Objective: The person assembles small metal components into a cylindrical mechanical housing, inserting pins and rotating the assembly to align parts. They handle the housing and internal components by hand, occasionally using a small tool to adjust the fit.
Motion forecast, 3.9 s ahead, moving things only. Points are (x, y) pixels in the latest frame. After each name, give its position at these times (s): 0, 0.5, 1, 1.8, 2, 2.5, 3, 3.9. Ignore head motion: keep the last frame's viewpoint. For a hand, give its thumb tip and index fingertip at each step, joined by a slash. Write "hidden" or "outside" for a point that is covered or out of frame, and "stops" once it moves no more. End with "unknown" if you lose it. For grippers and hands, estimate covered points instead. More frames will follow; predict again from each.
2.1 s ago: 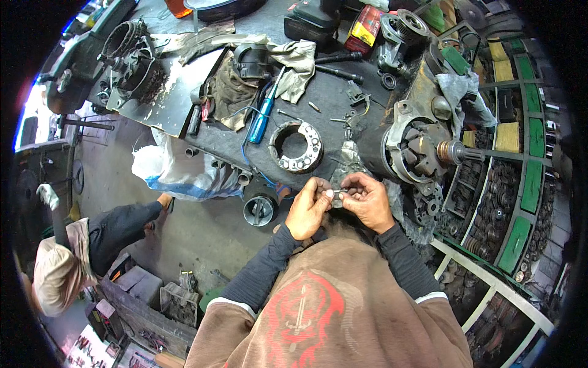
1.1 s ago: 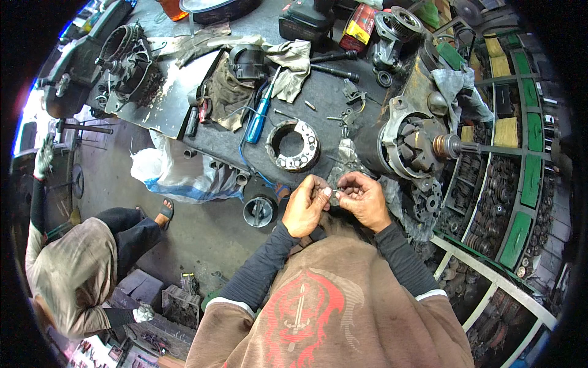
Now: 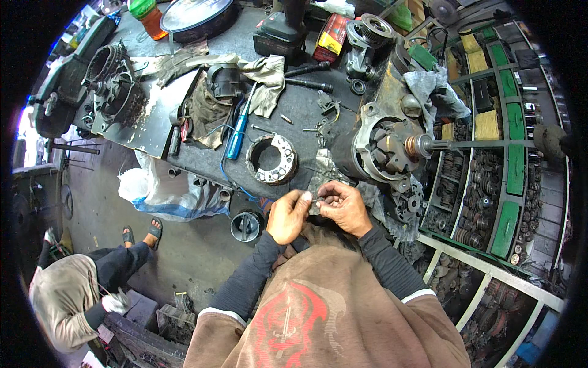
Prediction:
small metal bolt: (316, 200) (305, 192) (310, 198) (254, 196) (247, 175) (253, 163) (258, 159) (260, 158)
left hand: (309, 196)/(307, 208) (300, 187)/(302, 203) (306, 197)/(308, 198) (258, 201)/(258, 195) (246, 181)/(244, 175) (251, 170)/(247, 162) (256, 168)/(251, 157) (257, 165)/(254, 158)
right hand: (317, 207)/(316, 195) (330, 194)/(329, 187) (317, 196)/(314, 197) (320, 194)/(319, 192) (328, 184)/(325, 182) (305, 171)/(300, 165) (271, 144)/(261, 140) (272, 152)/(258, 146)

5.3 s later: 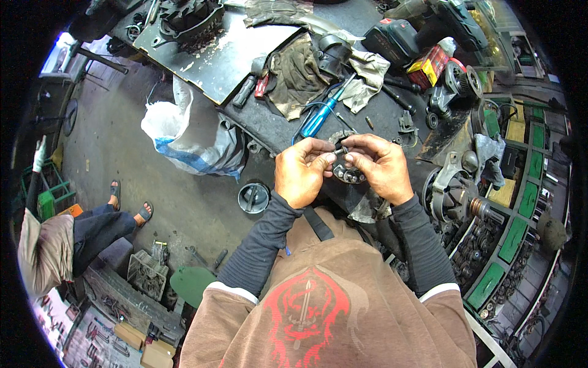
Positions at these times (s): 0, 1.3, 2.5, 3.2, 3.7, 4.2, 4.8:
left hand: (330, 155)/(332, 149) (328, 154)/(330, 147) (323, 152)/(321, 137) (324, 152)/(322, 145) (324, 154)/(325, 151) (331, 153)/(324, 145) (333, 152)/(332, 155)
right hand: (349, 157)/(344, 144) (344, 146)/(346, 157) (340, 142)/(351, 152) (341, 149)/(341, 147) (343, 141)/(339, 144) stops

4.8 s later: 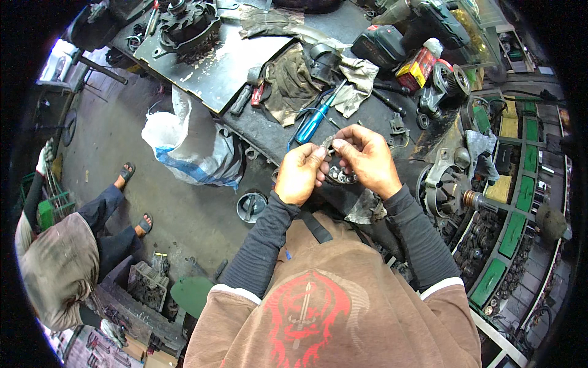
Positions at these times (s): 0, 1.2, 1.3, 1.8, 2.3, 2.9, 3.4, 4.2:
left hand: (328, 156)/(327, 159) (323, 157)/(317, 152) (326, 157)/(319, 146) (322, 150)/(325, 157) (327, 154)/(326, 149) (319, 147)/(323, 149) (322, 149)/(323, 143) (324, 149)/(323, 147)
right hand: (335, 144)/(336, 144) (328, 142)/(339, 156) (331, 138)/(342, 155) (330, 141)/(342, 153) (335, 141)/(343, 158) (338, 153)/(340, 142) (331, 144)/(338, 145) (333, 140)/(335, 130)

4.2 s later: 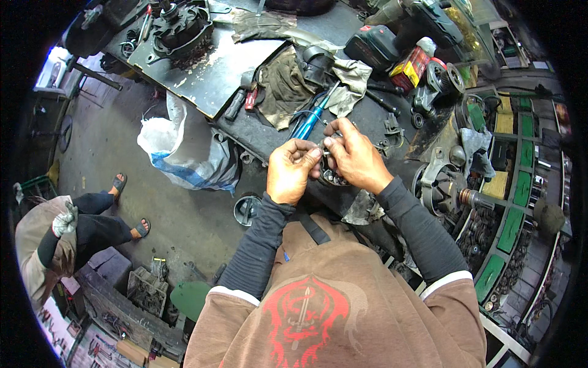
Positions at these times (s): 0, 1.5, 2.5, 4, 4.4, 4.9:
left hand: (318, 152)/(316, 150) (312, 152)/(312, 148) (315, 153)/(314, 148) (318, 154)/(314, 148) (320, 156)/(317, 143) (320, 131)/(322, 130)
right hand: (327, 142)/(329, 132) (326, 156)/(336, 149) (329, 158)/(332, 147) (328, 151)/(334, 150) (339, 150)/(341, 148) (336, 153)/(338, 151)

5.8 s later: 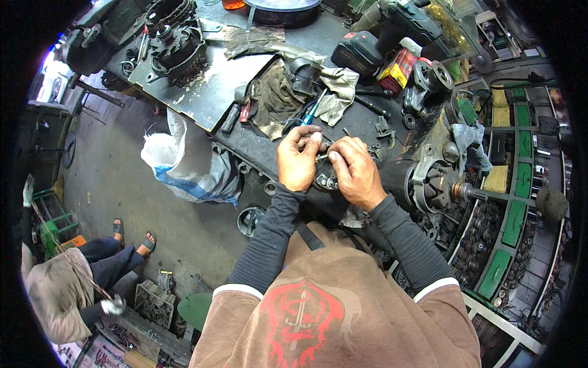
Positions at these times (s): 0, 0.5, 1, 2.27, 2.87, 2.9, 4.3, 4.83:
left hand: (318, 135)/(320, 132) (319, 146)/(321, 139) (315, 142)/(318, 138) (309, 137)/(311, 148) (316, 150)/(317, 154) (316, 147)/(316, 153) (322, 151)/(320, 148) (322, 156)/(321, 151)

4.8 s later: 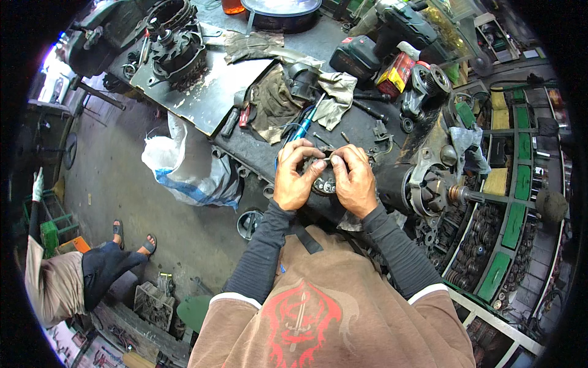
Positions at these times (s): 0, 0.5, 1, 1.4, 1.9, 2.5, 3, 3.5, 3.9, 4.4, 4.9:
stator ring with rectifier plate: (324, 177) (324, 177) (324, 177) (324, 177) (324, 177) (324, 177) (324, 177) (324, 177) (326, 169) (360, 227) (456, 284)
round aluminium alternator end housing: (427, 228) (427, 228) (427, 228) (427, 228) (427, 228) (427, 228) (427, 228) (430, 233) (423, 242) (408, 238) (414, 233)
small metal bolt: (326, 160) (325, 158) (325, 160) (321, 161) (306, 157) hidden hidden hidden hidden hidden hidden
left hand: (321, 160)/(320, 155) (318, 157)/(316, 157) (319, 157)/(316, 156) (315, 161)/(312, 155) (300, 157)/(297, 152) (246, 244)/(248, 248) (257, 174)/(261, 173) (262, 152)/(263, 155) (268, 134)/(268, 145) (271, 186)/(281, 183) (427, 285)/(413, 257)
right hand: (334, 159)/(334, 159) (334, 160)/(334, 160) (334, 160)/(333, 159) (331, 161)/(330, 160) (316, 160)/(319, 157) (346, 297)/(337, 295) (409, 262)/(434, 239) (413, 247)/(437, 218) (436, 246)/(426, 234) (424, 230)/(409, 223) (432, 220)/(420, 221)

